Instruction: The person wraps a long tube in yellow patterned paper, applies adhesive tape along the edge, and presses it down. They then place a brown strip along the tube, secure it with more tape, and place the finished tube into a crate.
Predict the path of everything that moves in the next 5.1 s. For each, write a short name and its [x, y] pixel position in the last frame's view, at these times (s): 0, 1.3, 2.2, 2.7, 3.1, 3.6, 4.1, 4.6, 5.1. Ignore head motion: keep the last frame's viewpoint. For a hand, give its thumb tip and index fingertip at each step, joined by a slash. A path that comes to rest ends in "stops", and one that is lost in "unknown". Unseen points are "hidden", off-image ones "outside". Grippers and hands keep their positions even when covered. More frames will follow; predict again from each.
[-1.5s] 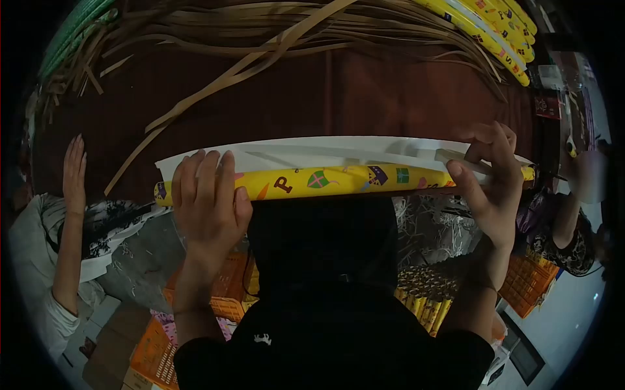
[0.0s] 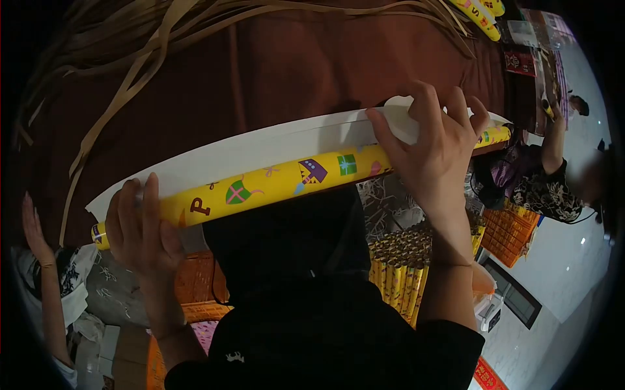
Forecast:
yellow patterned paper roll: [288, 177] [316, 167] [394, 152] [392, 154] [326, 162] [343, 170] [389, 162] [407, 154] [410, 151]
white tape roll: [405, 117] [403, 119] [488, 125] [480, 119] [474, 122] [458, 127] [459, 127] [518, 151] [503, 135]
left hand: [159, 221]/[151, 176] [366, 170]/[345, 141] [366, 164]/[349, 119] [366, 163]/[350, 118] [343, 174]/[353, 145] [297, 186]/[306, 150] [427, 164]/[438, 134] [425, 153]/[429, 122] [423, 154]/[428, 122]
right hand: [383, 111]/[403, 86] [386, 110]/[410, 82] [466, 113]/[493, 104] [460, 110]/[486, 103] [459, 113]/[486, 106] [438, 118]/[474, 106] [441, 118]/[471, 109] [500, 138]/[511, 131] [488, 125]/[512, 122]

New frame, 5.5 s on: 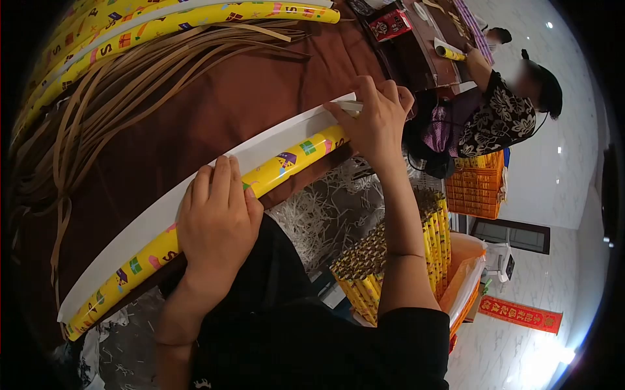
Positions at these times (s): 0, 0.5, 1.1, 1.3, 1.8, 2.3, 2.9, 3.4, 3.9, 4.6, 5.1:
yellow patterned paper roll: [227, 197] [228, 198] [235, 198] [236, 199] [239, 192] [241, 190] [242, 189] [241, 190] [242, 188] [238, 188] [236, 188]
white tape roll: [353, 107] [366, 114] [412, 125] [429, 130] [427, 122] [433, 124] [436, 123] [434, 119] [445, 126] [449, 121] [451, 128]
left hand: [242, 192]/[229, 162] [258, 187]/[243, 161] [325, 110]/[323, 95] [329, 107]/[326, 102] [326, 108]/[328, 108] [330, 105]/[328, 106] [329, 106]/[327, 109] [329, 106]/[327, 110] [346, 109]/[329, 106] [363, 104]/[355, 102] [359, 102]/[353, 98]
right hand: [332, 105]/[357, 84] [331, 105]/[354, 87] [350, 116]/[361, 99] [363, 119]/[372, 101] [367, 106]/[390, 90] [382, 107]/[398, 97] [380, 108]/[397, 91] [375, 104]/[394, 86] [375, 101]/[395, 84] [375, 106]/[390, 88] [372, 111]/[371, 99]

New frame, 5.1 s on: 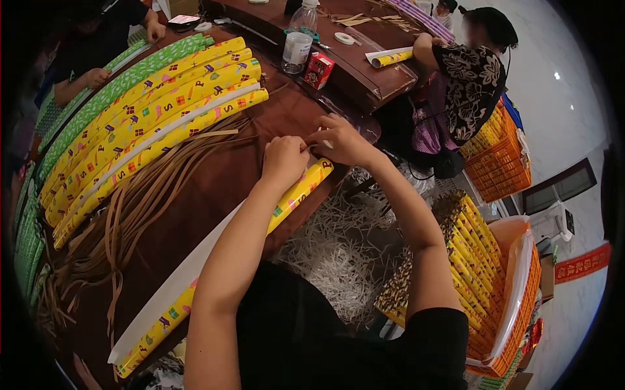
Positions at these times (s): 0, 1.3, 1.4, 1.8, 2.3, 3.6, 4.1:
yellow patterned paper roll: [232, 249] [230, 254] [231, 254] [231, 253] [217, 271] [154, 321] [153, 326]
white tape roll: [325, 138] [316, 130] [316, 130] [316, 132] [314, 131] [282, 167] [282, 167]
left hand: [305, 151]/[301, 149] [308, 148]/[304, 150] [308, 148]/[304, 150] [306, 147]/[303, 150] [311, 146]/[308, 144] [166, 327]/[149, 317] [162, 332]/[148, 327]
right hand: [317, 152]/[310, 144] [315, 152]/[318, 148] [315, 151]/[318, 148] [316, 148]/[321, 146] [318, 136]/[307, 121] [129, 306]/[118, 296] [116, 346]/[114, 347]

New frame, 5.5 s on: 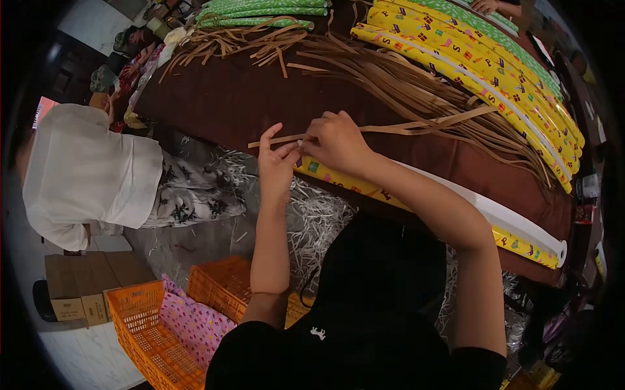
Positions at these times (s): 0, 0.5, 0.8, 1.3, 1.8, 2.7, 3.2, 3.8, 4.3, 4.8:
yellow patterned paper roll: [420, 200] [419, 200] [421, 199] [419, 199] [418, 202] [433, 206] [487, 226] [498, 234] [490, 232] [486, 233]
white tape backing strip: [300, 143] [300, 142] [311, 123] [311, 123] [312, 121] [340, 133] [401, 145] hidden hidden hidden
left hand: [300, 150]/[283, 125] [300, 147]/[282, 125] [293, 139]/[277, 119] [295, 140]/[287, 119] [294, 140]/[288, 120] [381, 191]/[376, 172] [417, 214]/[434, 199] [419, 213]/[436, 199] [402, 211]/[418, 197] [398, 213]/[417, 199]
right hand: [309, 146]/[311, 143] [308, 143]/[313, 141] [313, 124]/[316, 122] [313, 122]/[316, 122] [315, 121]/[320, 122] [322, 104]/[324, 105] [382, 61]/[387, 64] unknown

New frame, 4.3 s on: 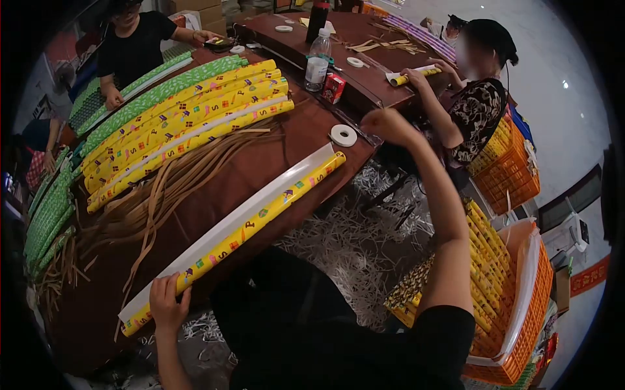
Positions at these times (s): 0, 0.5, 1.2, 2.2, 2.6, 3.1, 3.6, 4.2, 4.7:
yellow patterned paper roll: [249, 222] [252, 223] [265, 210] [214, 247] [204, 248] [201, 252] [212, 242] [193, 259] [197, 256]
white tape roll: [343, 135] [339, 132] [317, 120] [324, 121] stops
brown paper strip: hidden hidden hidden [155, 184] [157, 193] [140, 110] [156, 193] [195, 283] [198, 300]
left hand: [185, 289]/[177, 275] [185, 292]/[177, 276] [179, 288]/[171, 271] [192, 276]/[178, 259] [194, 276]/[177, 257] [194, 275]/[178, 258] [193, 274]/[178, 259] [191, 280]/[178, 262] [180, 271]/[178, 262]
right hand: [364, 130]/[364, 125] [333, 138]/[342, 133] [309, 124]/[322, 120] [278, 203]/[265, 186] [161, 191]/[154, 188] [118, 78]/[113, 82] outside [212, 275]/[185, 276] [185, 270]/[194, 265]

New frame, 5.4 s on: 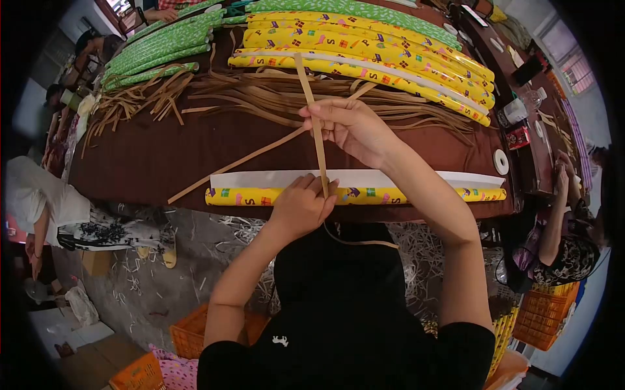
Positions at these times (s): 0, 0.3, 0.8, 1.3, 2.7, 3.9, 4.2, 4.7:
yellow patterned paper roll: [359, 193] [354, 192] [328, 192] [329, 192] [316, 193] [322, 193] stops
brown paper strip: [325, 190] [353, 170] [341, 177] [340, 182] [319, 186] [327, 188] [322, 187] [320, 188]
left hand: [334, 201]/[333, 184] [344, 218]/[332, 181] [273, 193]/[260, 189] [228, 190]/[225, 184] [211, 178]/[209, 177] [208, 177]/[204, 171] [257, 189]/[254, 181] [267, 191]/[259, 179]
right hand: [315, 102]/[301, 108] [285, 137]/[280, 143] [283, 180]/[287, 186] [286, 187]/[281, 188] [279, 178]/[277, 174] stops

